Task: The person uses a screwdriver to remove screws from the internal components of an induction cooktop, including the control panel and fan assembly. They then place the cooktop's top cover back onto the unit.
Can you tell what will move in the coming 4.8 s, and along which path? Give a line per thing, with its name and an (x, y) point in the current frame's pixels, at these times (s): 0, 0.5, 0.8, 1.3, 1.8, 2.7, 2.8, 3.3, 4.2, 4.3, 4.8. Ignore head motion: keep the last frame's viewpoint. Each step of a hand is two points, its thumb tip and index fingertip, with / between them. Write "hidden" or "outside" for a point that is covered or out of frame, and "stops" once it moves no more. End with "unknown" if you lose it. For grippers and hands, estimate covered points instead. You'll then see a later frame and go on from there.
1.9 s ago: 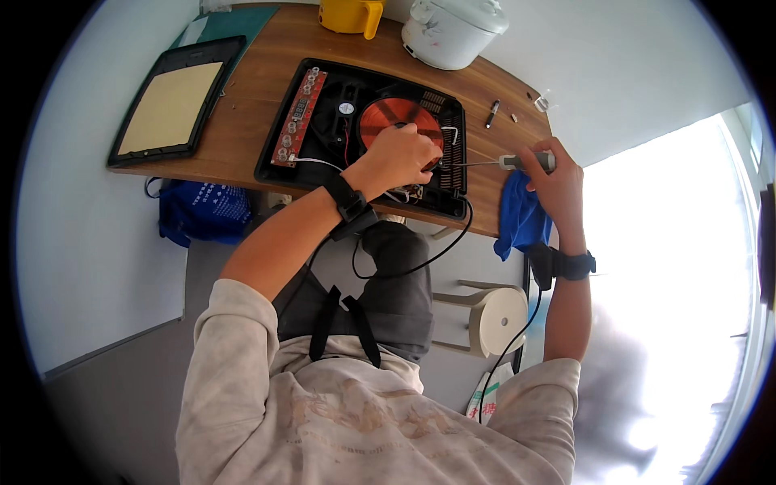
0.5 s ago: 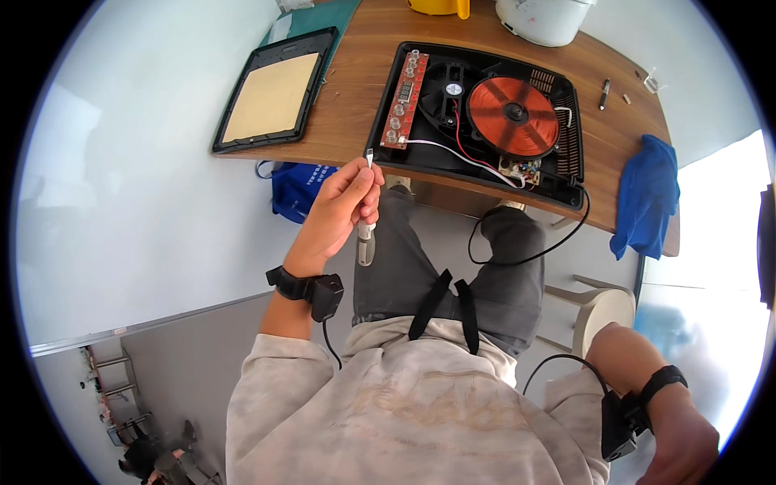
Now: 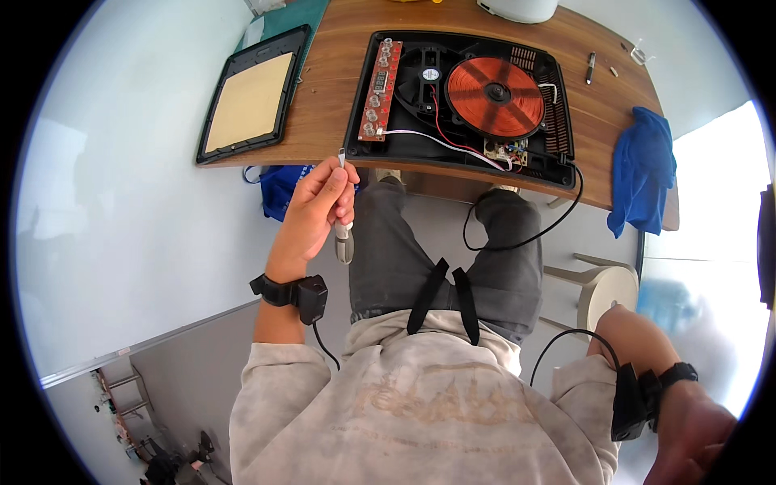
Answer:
screwdriver with grey handle: (343, 223) (349, 223) (374, 223) (393, 218) (403, 215) (483, 226) (482, 226) (497, 227) (517, 240) (518, 242) (595, 208)
black cooktop top cover: (251, 97) (251, 97) (251, 97) (251, 97) (251, 97) (256, 98) (255, 99) (248, 98) (207, 80) (197, 78) (214, 39)
left hand: (343, 167)/(354, 182) (349, 170)/(357, 183) (361, 175)/(372, 190) (363, 174)/(379, 182) (364, 167)/(381, 165) (229, 151)/(232, 157) (229, 151)/(232, 156) (210, 143)/(213, 144) (160, 116)/(169, 108) (146, 120)/(156, 111) (93, 130)/(108, 108)

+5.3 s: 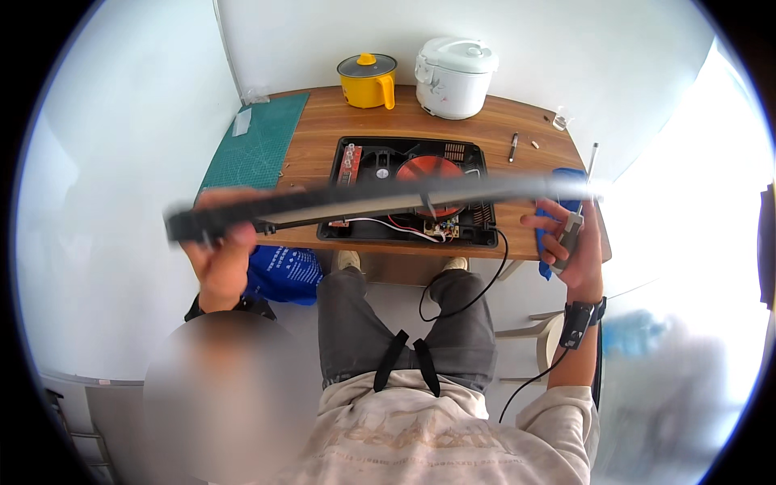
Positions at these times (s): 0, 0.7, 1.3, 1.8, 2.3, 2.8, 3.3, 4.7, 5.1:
screwdriver with grey handle: (577, 215) (552, 223) (523, 186) (511, 187) (506, 191) (506, 194) (509, 203) (479, 256) (473, 256)
black cooktop top cover: (382, 200) (415, 200) (408, 176) (412, 184) (414, 188) (414, 189) (413, 187) (331, 179) (341, 180)
left hand: (236, 236)/(245, 198) (304, 214)/(296, 177) (325, 187)/(320, 167) (327, 200)/(322, 180) (325, 199)/(320, 177) (321, 199)/(319, 182) (319, 195)/(320, 203) (269, 178)/(273, 171) (279, 181)/(276, 172)
right hand: (587, 195)/(538, 196) (527, 236)/(521, 209) (502, 199)/(500, 176) (496, 202)/(495, 183) (492, 202)/(494, 196) (490, 203)/(491, 198) (492, 207)/(489, 212) (472, 264)/(461, 255) (469, 263)/(464, 246)

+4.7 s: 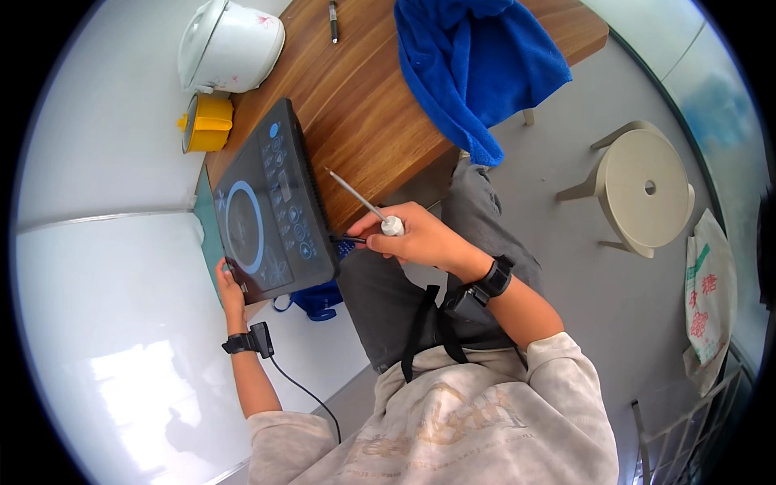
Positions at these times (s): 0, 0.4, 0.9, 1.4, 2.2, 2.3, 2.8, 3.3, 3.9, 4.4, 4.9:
screwdriver with grey handle: (380, 216) (359, 234) (355, 241) (355, 243) (368, 234) (371, 232) (376, 228) (384, 225) (388, 226) (391, 223) (397, 217)
black cooktop top cover: (267, 213) (268, 212) (256, 224) (259, 228) (252, 229) (237, 231) (153, 212) (146, 225) (152, 240) (157, 256) (153, 271)
cooktop base with copper coil and power cord: hidden hidden (326, 210) (338, 220) (340, 227) (327, 220) (274, 226) (277, 226) (278, 228) (280, 225) (283, 222)
left hand: (226, 271)/(227, 260) (228, 272)/(224, 265) (311, 296)/(286, 273) (308, 291)/(289, 268) (288, 291)/(274, 271) (260, 289)/(247, 270) (128, 248)/(128, 242) (115, 261)/(122, 252) (124, 281)/(131, 272) (134, 303)/(138, 293) (137, 328)/(139, 315)
right hand: (368, 242)/(354, 236) (357, 250)/(339, 233) (342, 271)/(330, 252) (346, 271)/(344, 256) (360, 255)/(367, 242) (363, 253)/(370, 242) (370, 251)/(378, 240) (374, 245)/(381, 236) (376, 245)/(381, 240) (380, 242)/(384, 235) (387, 236)/(389, 227)

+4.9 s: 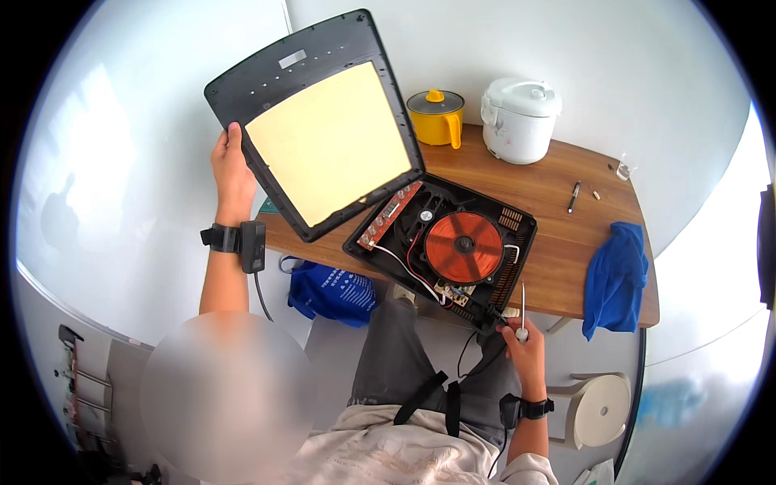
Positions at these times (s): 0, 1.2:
screwdriver with grey handle: (523, 324) (550, 256)
black cooktop top cover: (319, 127) (408, 178)
cooktop base with copper coil and power cord: (446, 249) (475, 303)
left hand: (234, 124)/(247, 120) (316, 138)/(306, 114)
right hand: (508, 327)/(508, 324) (528, 260)/(529, 254)

